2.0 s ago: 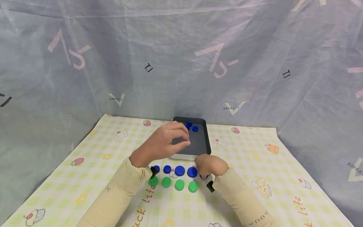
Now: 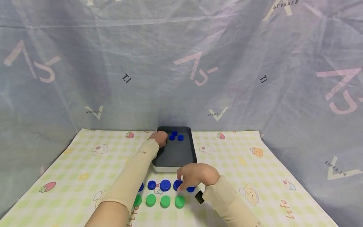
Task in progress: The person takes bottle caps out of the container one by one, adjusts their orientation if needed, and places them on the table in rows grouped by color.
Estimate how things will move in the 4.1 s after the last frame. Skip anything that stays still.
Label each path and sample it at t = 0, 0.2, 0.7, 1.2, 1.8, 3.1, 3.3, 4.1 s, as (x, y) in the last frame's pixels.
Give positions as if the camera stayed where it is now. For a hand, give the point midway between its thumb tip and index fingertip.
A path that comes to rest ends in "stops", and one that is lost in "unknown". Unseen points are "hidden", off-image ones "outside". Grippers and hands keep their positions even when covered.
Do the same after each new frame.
green bottle cap: hidden hidden hidden (167, 137) (154, 131) (168, 156) (171, 158) (190, 196)
left hand: (164, 143) (166, 138) (165, 139) (164, 139) (159, 132) (169, 153) (172, 156) (161, 156)
right hand: (180, 188) (179, 188) (177, 188) (177, 186) (173, 165) (170, 154) (173, 156) (191, 198)

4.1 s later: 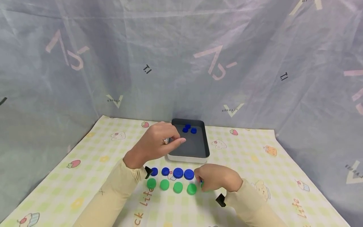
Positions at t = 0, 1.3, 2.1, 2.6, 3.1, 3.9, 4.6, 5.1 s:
green bottle cap: (202, 185) (205, 193) stops
blue bottle cap: (185, 130) (185, 130) (185, 130) (185, 130) hidden hidden (188, 109) (182, 139)
left hand: (181, 145) (179, 145) (178, 127) (194, 119) (188, 133) (186, 138) (193, 112) (187, 142)
right hand: (204, 187) (204, 189) (197, 178) (198, 171) (199, 171) (197, 173) (198, 169) (192, 142)

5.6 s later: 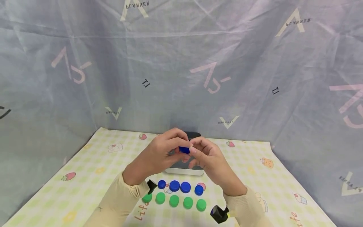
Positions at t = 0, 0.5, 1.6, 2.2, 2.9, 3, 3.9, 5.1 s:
blue bottle cap: (185, 149) (188, 153) (209, 187) (209, 190) (210, 191) stops
left hand: (190, 153) (189, 153) (179, 146) (180, 149) (182, 147) (185, 143) (194, 142) (197, 142)
right hand: (190, 148) (193, 153) (208, 190) (209, 193) (209, 193) (210, 192) (209, 182) (202, 188)

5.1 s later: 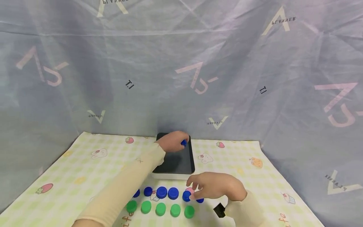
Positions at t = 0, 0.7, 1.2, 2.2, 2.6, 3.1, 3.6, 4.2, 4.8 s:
blue bottle cap: (184, 143) (154, 138) (158, 142) (169, 152) (174, 157) (177, 160) (192, 166) (212, 194) (213, 198)
left hand: (185, 145) (155, 147) (158, 152) (168, 161) (172, 166) (174, 168) (171, 168) (170, 165) (168, 163)
right hand: (189, 194) (172, 204) (172, 201) (172, 171) (179, 158) (181, 161) (191, 168) (211, 195) (210, 198)

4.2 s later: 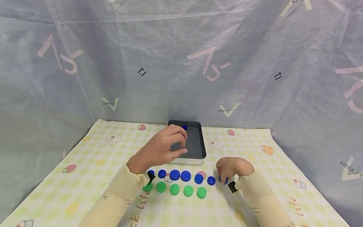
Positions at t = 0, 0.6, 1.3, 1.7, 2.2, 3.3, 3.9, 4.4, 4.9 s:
blue bottle cap: (185, 127) (185, 127) (185, 127) (185, 127) (188, 130) hidden hidden (193, 116) (185, 139)
left hand: (184, 151) (183, 149) (175, 121) (189, 115) (187, 131) (185, 136) unknown
right hand: (223, 180) (221, 183) (208, 173) (202, 174) (203, 173) (200, 176) (200, 175) (197, 144) (192, 142)

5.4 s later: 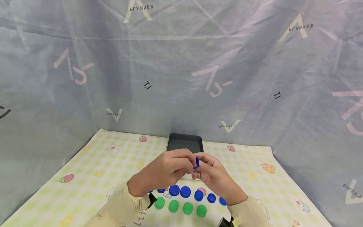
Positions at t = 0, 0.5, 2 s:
blue bottle cap: (196, 163) (199, 159) (239, 199)
left hand: (191, 170) (195, 168) (181, 163)
right hand: (196, 160) (200, 158) (237, 200)

